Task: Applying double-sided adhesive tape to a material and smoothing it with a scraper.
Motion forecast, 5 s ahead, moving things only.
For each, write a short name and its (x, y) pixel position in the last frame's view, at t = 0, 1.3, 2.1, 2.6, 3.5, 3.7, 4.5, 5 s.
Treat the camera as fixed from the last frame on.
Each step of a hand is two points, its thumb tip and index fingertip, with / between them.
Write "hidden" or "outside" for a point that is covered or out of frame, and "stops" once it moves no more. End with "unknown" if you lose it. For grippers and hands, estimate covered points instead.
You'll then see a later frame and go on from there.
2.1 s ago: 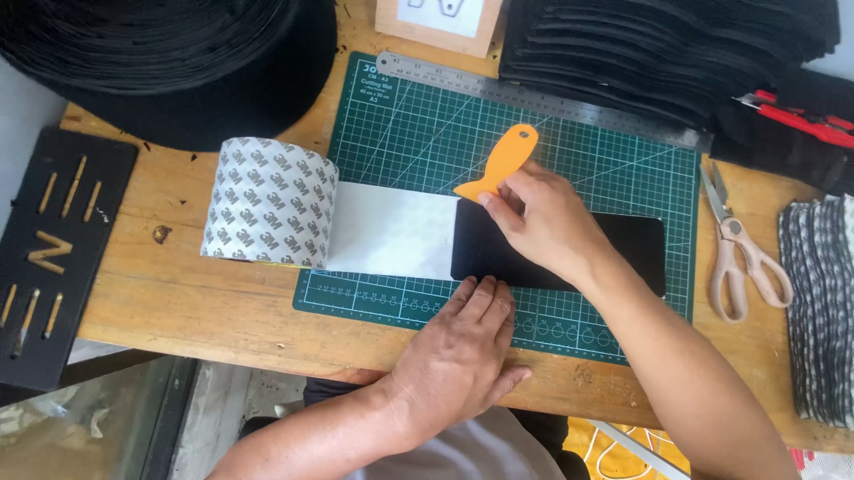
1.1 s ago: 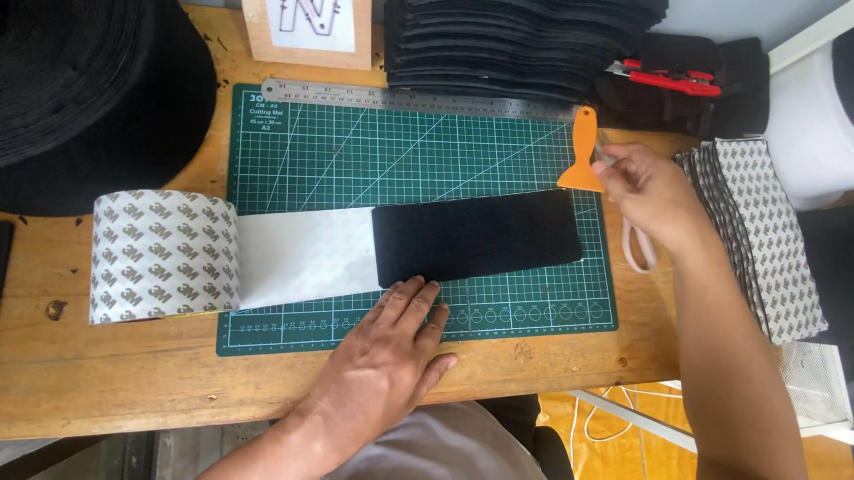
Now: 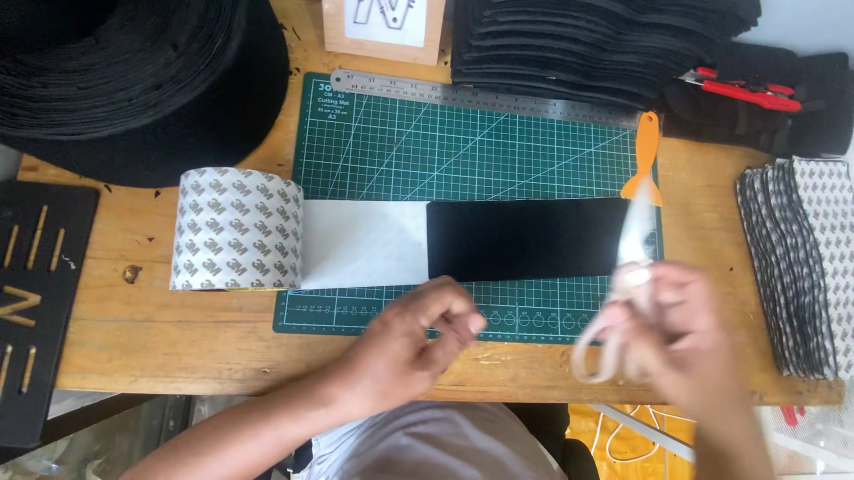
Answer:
pink-handled scissors: (630, 283) (490, 339) (514, 337) (514, 339) (505, 344) (505, 345) (509, 353) (517, 363)
left hand: (468, 338)/(471, 336) (482, 350)/(477, 349) (491, 321)/(499, 286) (493, 320)/(495, 299) (484, 309)/(485, 314) (483, 329)/(482, 321) (462, 307)/(467, 297) (489, 325)/(497, 287)
right hand: (617, 321)/(639, 278) (508, 401)/(486, 367) (565, 416)/(501, 338) (532, 411)/(509, 344) (518, 435)/(504, 344) (513, 421)/(500, 343) (585, 442)/(491, 344) (573, 447)/(501, 357)

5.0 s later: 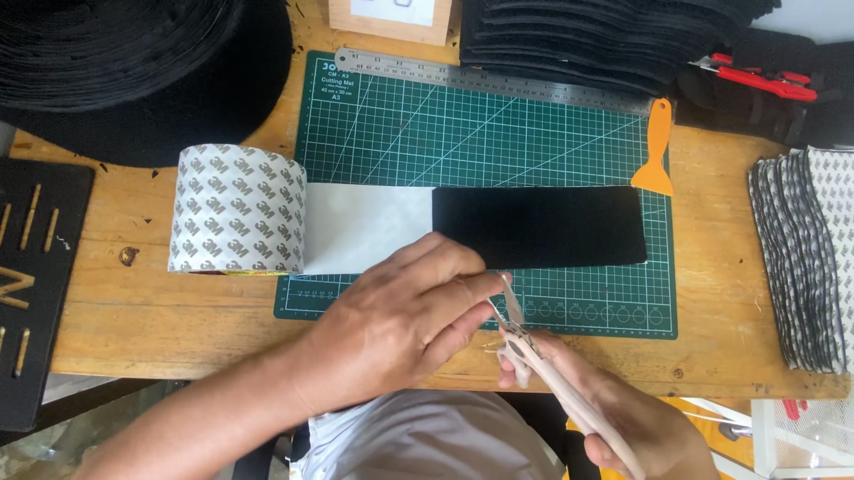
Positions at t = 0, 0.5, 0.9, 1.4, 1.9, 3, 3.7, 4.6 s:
pink-handled scissors: (526, 351) (535, 357) (533, 371) (536, 372) (554, 360) (526, 341) (488, 359) (465, 348)
left hand: (494, 312)/(503, 273) (492, 346)/(509, 324) (492, 342)/(494, 347) (488, 324)/(496, 323) (474, 271)/(454, 288) (459, 391)/(506, 385) (441, 396)/(459, 392) (405, 335)/(414, 320)
right hand: (581, 438)/(504, 346) (609, 444)/(513, 354) (600, 458)/(506, 347) (621, 445)/(521, 394) (655, 431)/(532, 367) (560, 414)/(519, 351) (518, 429)/(479, 378) (504, 397)/(450, 361)

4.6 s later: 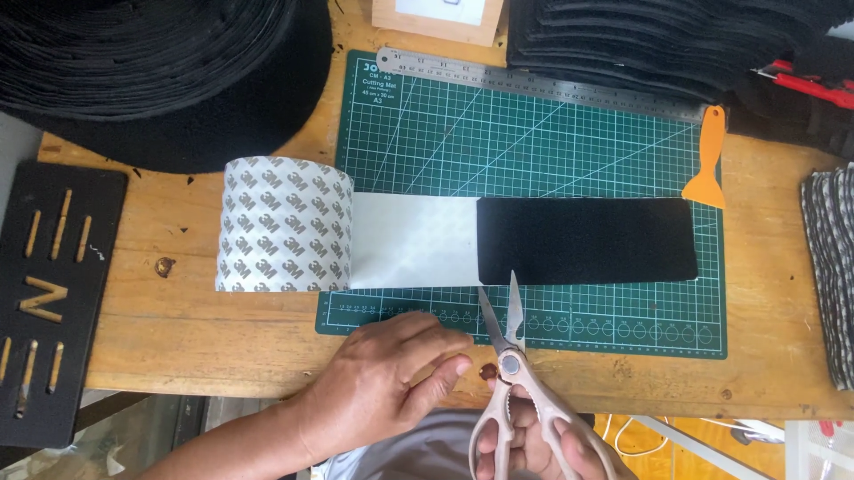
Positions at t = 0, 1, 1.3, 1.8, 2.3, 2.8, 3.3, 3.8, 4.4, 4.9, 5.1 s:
pink-handled scissors: (514, 369) (497, 357) (494, 344) (487, 327) stops
left hand: (463, 362)/(467, 343) (433, 330)/(445, 311) (429, 338)/(450, 291) (426, 342)/(449, 278) stops
right hand: (561, 426)/(495, 381) (530, 436)/(488, 363) (525, 419)/(480, 353) (510, 398)/(479, 318) (507, 389)/(476, 314) (501, 379)/(468, 324) (502, 378)/(470, 323) (506, 381)/(470, 328) (505, 385)/(471, 328) (500, 384)/(469, 351) (502, 384)/(471, 357)

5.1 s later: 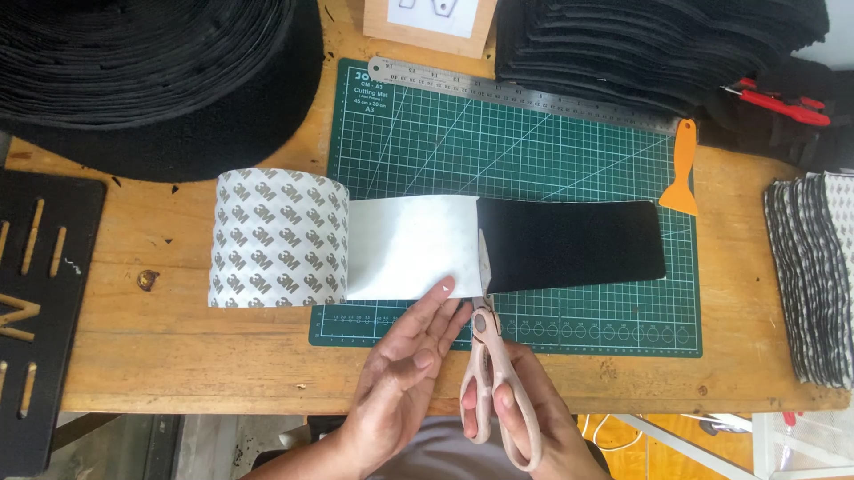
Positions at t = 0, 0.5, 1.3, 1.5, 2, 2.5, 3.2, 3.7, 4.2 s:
pink-handled scissors: (486, 331) (488, 331) (485, 334) (486, 335) (488, 335) (491, 335) (500, 342) (496, 343) (505, 362)
black rectangular fabric piece: (571, 244) (570, 239) (564, 239) (567, 240) (570, 239) (571, 237) (572, 240) (568, 246) (571, 263)
left hand: (427, 355)/(446, 284) (429, 362)/(447, 284) (453, 378)/(444, 294) (455, 386)/(445, 291) (456, 394)/(446, 295) (460, 395)/(447, 295) stops
right hand: (502, 389)/(468, 362) (505, 390)/(471, 356) (506, 399)/(471, 353) (508, 401)/(472, 372) (509, 402)/(477, 362) (511, 400)/(481, 352) (548, 404)/(488, 324) (535, 409)/(498, 341) (562, 430)/(485, 344)

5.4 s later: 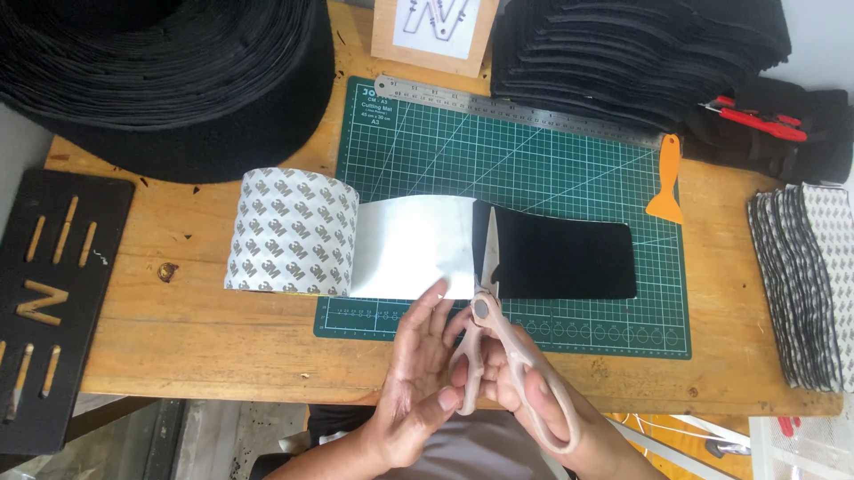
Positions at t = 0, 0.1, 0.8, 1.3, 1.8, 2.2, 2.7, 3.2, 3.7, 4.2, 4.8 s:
pink-handled scissors: (487, 313) (486, 308) (479, 303) (482, 301) (482, 301) (483, 300) (482, 300) (483, 300) (482, 299) (484, 300) (528, 285)
black rectangular fabric piece: (555, 256) (556, 255) (550, 257) (553, 264) (555, 262) (555, 262) (554, 263) (554, 261) (552, 256) (554, 254) (588, 242)
left hand: (453, 390)/(441, 287) (454, 391)/(439, 290) (399, 386)/(436, 286) (393, 373)/(435, 291) (419, 395)/(445, 288) (422, 394)/(443, 289) (426, 394)/(443, 289) (428, 395)/(444, 290) (432, 396)/(443, 291) (437, 398)/(443, 294) (450, 383)/(448, 295)
right hand: (533, 375)/(481, 304) (532, 366)/(480, 298) (519, 356)/(460, 291) (516, 355)/(460, 283) (503, 355)/(463, 302) (499, 354)/(459, 319) (495, 353)/(459, 324) (491, 350)/(460, 325) (487, 353)/(464, 329) (487, 352)/(469, 330) (555, 334)/(505, 306)

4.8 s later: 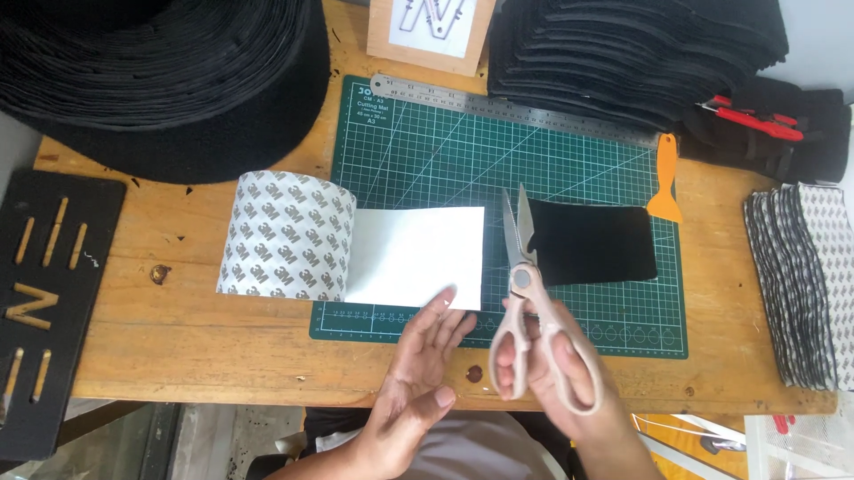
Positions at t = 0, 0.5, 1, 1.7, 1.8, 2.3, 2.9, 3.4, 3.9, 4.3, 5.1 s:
pink-handled scissors: (527, 287) (569, 284) (610, 198) stops
roll of white 3M double-sided tape: (287, 236) (311, 235) (313, 235) (298, 233) (296, 235) (289, 239) (300, 235) (264, 220) (288, 216) (262, 215) (342, 232)
left hand: (449, 386)/(447, 296) (466, 371)/(460, 286) (469, 359)/(465, 287) (463, 364)/(462, 287) (458, 366)/(459, 291) (454, 430)/(476, 365) (247, 289)/(213, 234) (204, 257)/(205, 206) (279, 275)/(331, 217) (301, 295)/(329, 236) (462, 306)/(449, 296)
right hand: (554, 336)/(503, 308) (598, 343)/(559, 302) (620, 240)/(626, 194) (475, 270)/(481, 288) (471, 270)/(476, 290) (478, 270)/(482, 291) (485, 273)/(476, 278) (394, 271)/(375, 251) (509, 250)/(481, 234) (652, 203)/(638, 195) (727, 187)/(726, 180)

